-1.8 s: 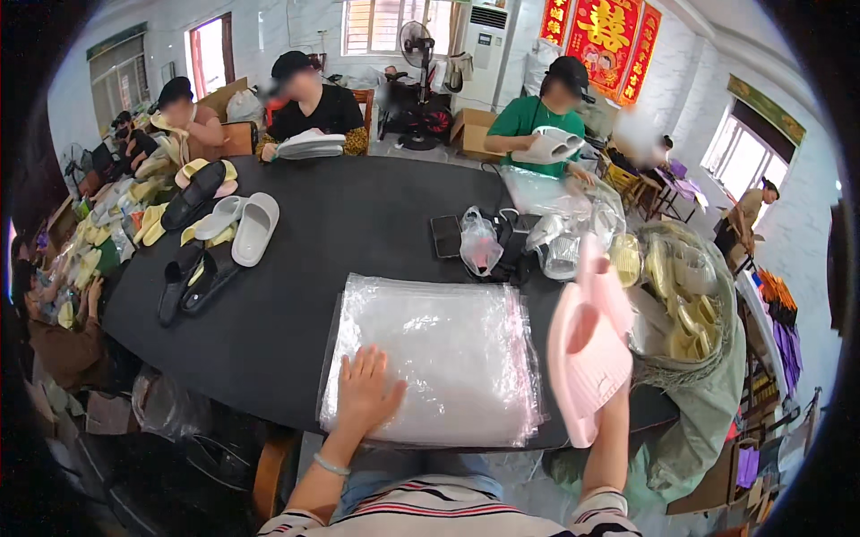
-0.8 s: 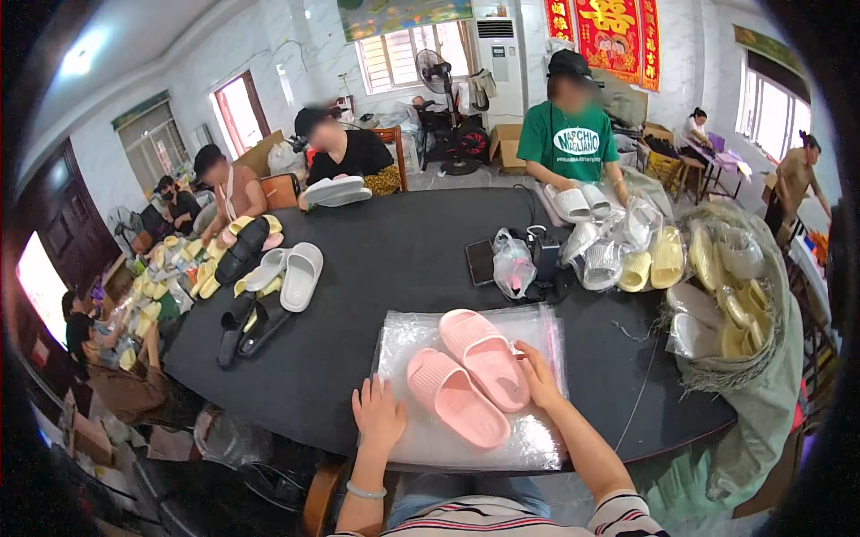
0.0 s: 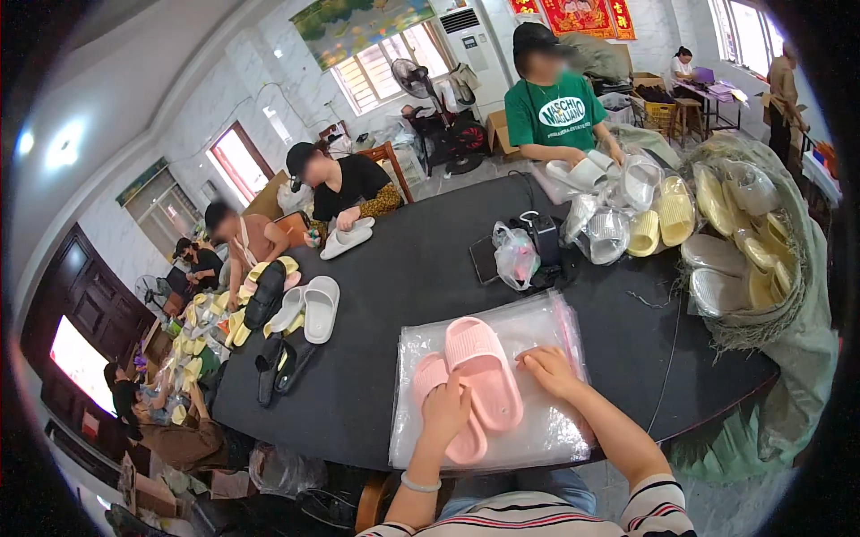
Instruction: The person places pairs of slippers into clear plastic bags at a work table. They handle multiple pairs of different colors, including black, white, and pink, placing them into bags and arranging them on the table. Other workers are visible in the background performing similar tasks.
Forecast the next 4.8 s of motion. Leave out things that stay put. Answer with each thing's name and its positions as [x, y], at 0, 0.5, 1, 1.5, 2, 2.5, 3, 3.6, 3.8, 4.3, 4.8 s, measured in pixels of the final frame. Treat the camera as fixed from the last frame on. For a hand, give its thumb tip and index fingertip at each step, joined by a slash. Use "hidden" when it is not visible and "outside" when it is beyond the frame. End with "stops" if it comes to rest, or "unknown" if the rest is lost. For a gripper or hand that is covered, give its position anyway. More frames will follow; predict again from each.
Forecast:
pair of pink slippers: [466, 388] [355, 404] [347, 397] [316, 392] [288, 385] [273, 388] stops
left hand: [469, 390]/[457, 371] [355, 398]/[355, 395] [377, 425]/[354, 410] [340, 418]/[322, 405] [311, 400]/[295, 393] [297, 403]/[275, 400] [334, 414]/[316, 412] [390, 391]/[390, 381] [408, 385]/[405, 373] [413, 396]/[395, 377] [398, 375]/[403, 372]
right hand: [528, 359]/[521, 359] [530, 360]/[525, 364] [534, 361]/[529, 363] [534, 361]/[531, 362] [537, 359]/[534, 362] [541, 357]/[539, 361] [536, 360]/[534, 361] [591, 320]/[596, 302] [588, 325]/[596, 305] [565, 340]/[576, 314] [549, 350]/[565, 318]

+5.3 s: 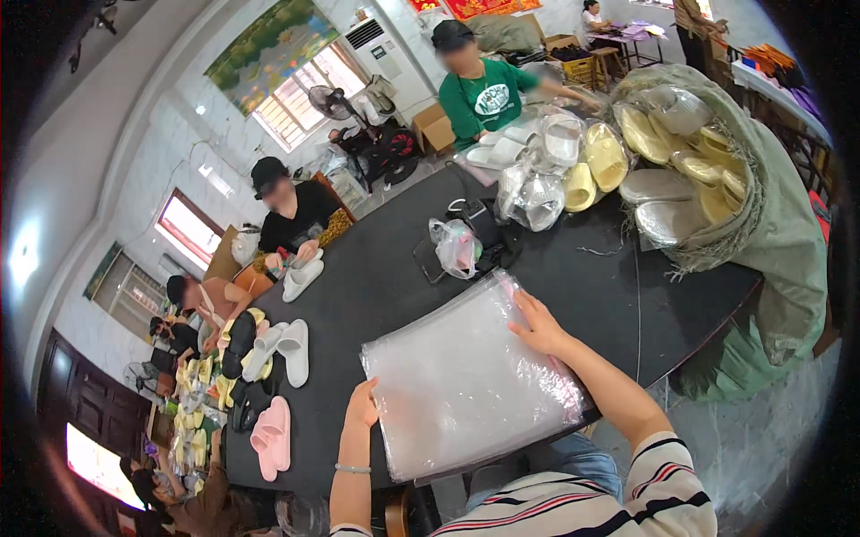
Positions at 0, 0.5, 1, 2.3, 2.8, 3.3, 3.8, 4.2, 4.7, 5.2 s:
pair of light grey ribbed slippers: [531, 195] [531, 195] [531, 195] [540, 189] [593, 222] [533, 268] [487, 371] [487, 371] [499, 370] [490, 373]
clear slipper wrappers with white labels: [531, 191] [531, 191] [531, 191] [538, 186] [589, 216] [523, 269] [475, 376] [475, 376] [489, 374] [476, 376]
left hand: [374, 377]/[385, 377] [383, 389]/[372, 379] [385, 392]/[365, 382] [401, 393]/[369, 382] [400, 392]/[370, 380] [403, 394]/[387, 376] stops
right hand: [510, 327]/[517, 293] [511, 327]/[517, 294] [508, 328]/[514, 295] [561, 201]/[560, 196] [630, 232]/[623, 225] [562, 305]/[543, 293] [413, 478]/[405, 487] [546, 372]/[540, 366] [562, 386]/[553, 358] [500, 386]/[488, 355]

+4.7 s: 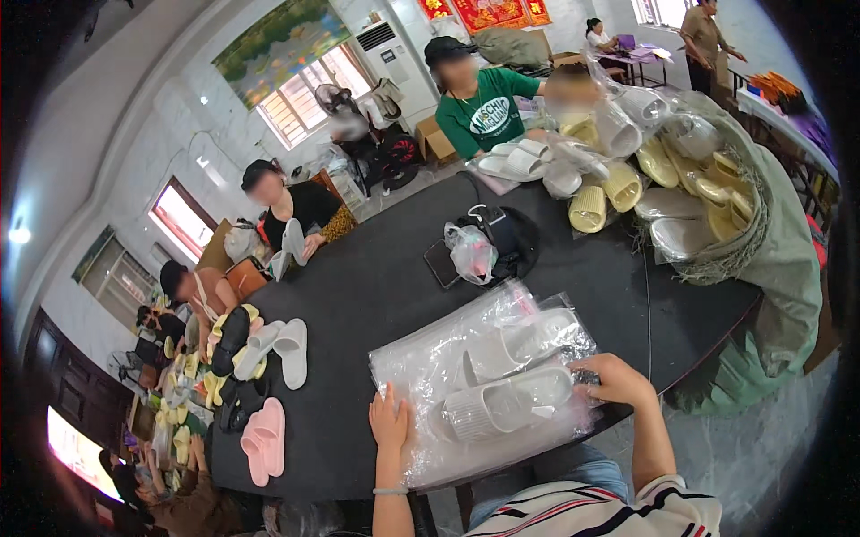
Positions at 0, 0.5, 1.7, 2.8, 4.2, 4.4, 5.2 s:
pair of light grey ribbed slippers: [515, 376] [502, 380] [463, 378] [463, 397] stops
clear slipper wrappers with white labels: [504, 380] [488, 383] [445, 386] [439, 404] [443, 405] [449, 410] [449, 403]
right hand: [579, 392]/[570, 364] [516, 392]/[503, 361] [464, 396]/[459, 379] [458, 401]/[453, 388] [463, 404]/[452, 386] [463, 403]/[454, 385] [468, 398]/[463, 381]

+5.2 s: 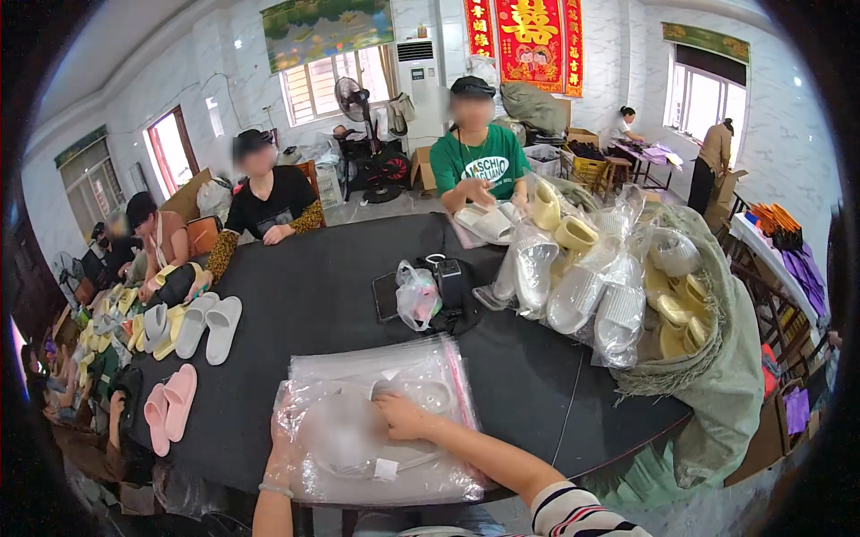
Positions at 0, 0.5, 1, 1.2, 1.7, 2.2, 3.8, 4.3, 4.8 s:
pair of light grey ribbed slippers: [372, 426] [378, 423] [384, 417] [382, 423] [388, 427] [381, 427] [411, 410] [499, 362] [472, 328]
clear slipper wrappers with white labels: [352, 430] [363, 428] [368, 423] [370, 426] [370, 426] [362, 426] [376, 416] [379, 416] [384, 417]
left hand: [312, 411]/[305, 392] [272, 374]/[279, 367] [299, 382]/[299, 370] [306, 382]/[304, 366] [312, 365]/[312, 359] [296, 369]/[301, 374] [300, 366]/[301, 368] stops
right hand: [371, 433]/[370, 415] [372, 431]/[375, 414] [377, 427]/[372, 410] [375, 434]/[369, 418] [373, 436]/[371, 419] [374, 437]/[372, 421] [404, 416]/[403, 404] [501, 364]/[502, 357] [485, 348]/[491, 315]

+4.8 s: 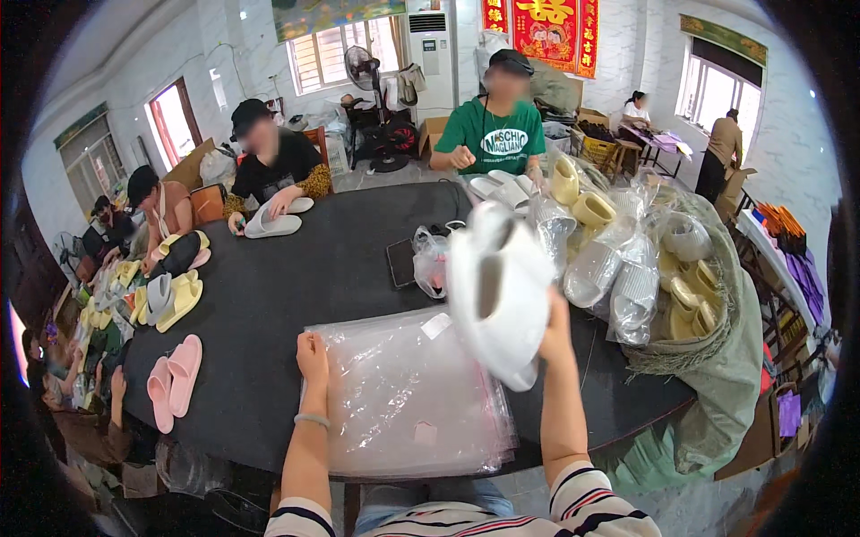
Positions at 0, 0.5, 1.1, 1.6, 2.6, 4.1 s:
pair of light grey ribbed slippers: [499, 295] [428, 377] [429, 384] [433, 386] [433, 386] [385, 405]
left hand: [316, 333]/[315, 336] [316, 334]/[315, 337] [315, 351]/[303, 342] [307, 428]/[304, 419] [297, 416]/[302, 420] [368, 421]/[353, 392]
right hand: [511, 316]/[518, 283] [423, 380]/[433, 369] [422, 384]/[437, 375] [420, 386]/[439, 377] [419, 385]/[437, 376] [404, 390]/[396, 377]

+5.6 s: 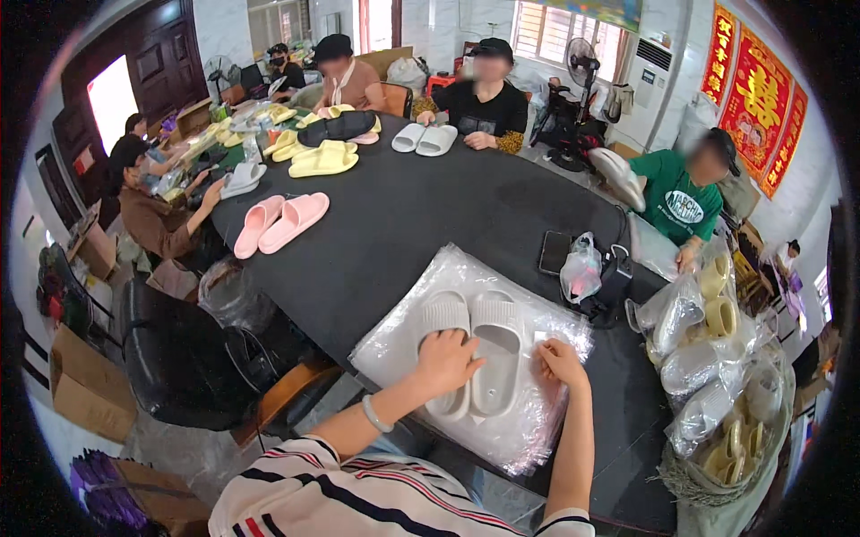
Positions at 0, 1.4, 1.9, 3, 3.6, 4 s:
pair of light grey ribbed slippers: [470, 349] [323, 233] [304, 217] stops
left hand: [479, 361]/[475, 340] [318, 275]/[300, 258] [314, 258]/[283, 245] [404, 334]/[403, 298] [434, 351]/[441, 322] [439, 352]/[444, 324]
right hand: [540, 347]/[539, 354] [545, 348]/[542, 355] [544, 347]/[542, 353] [552, 387]/[578, 368] [584, 387]/[605, 376] [686, 430]/[680, 424]

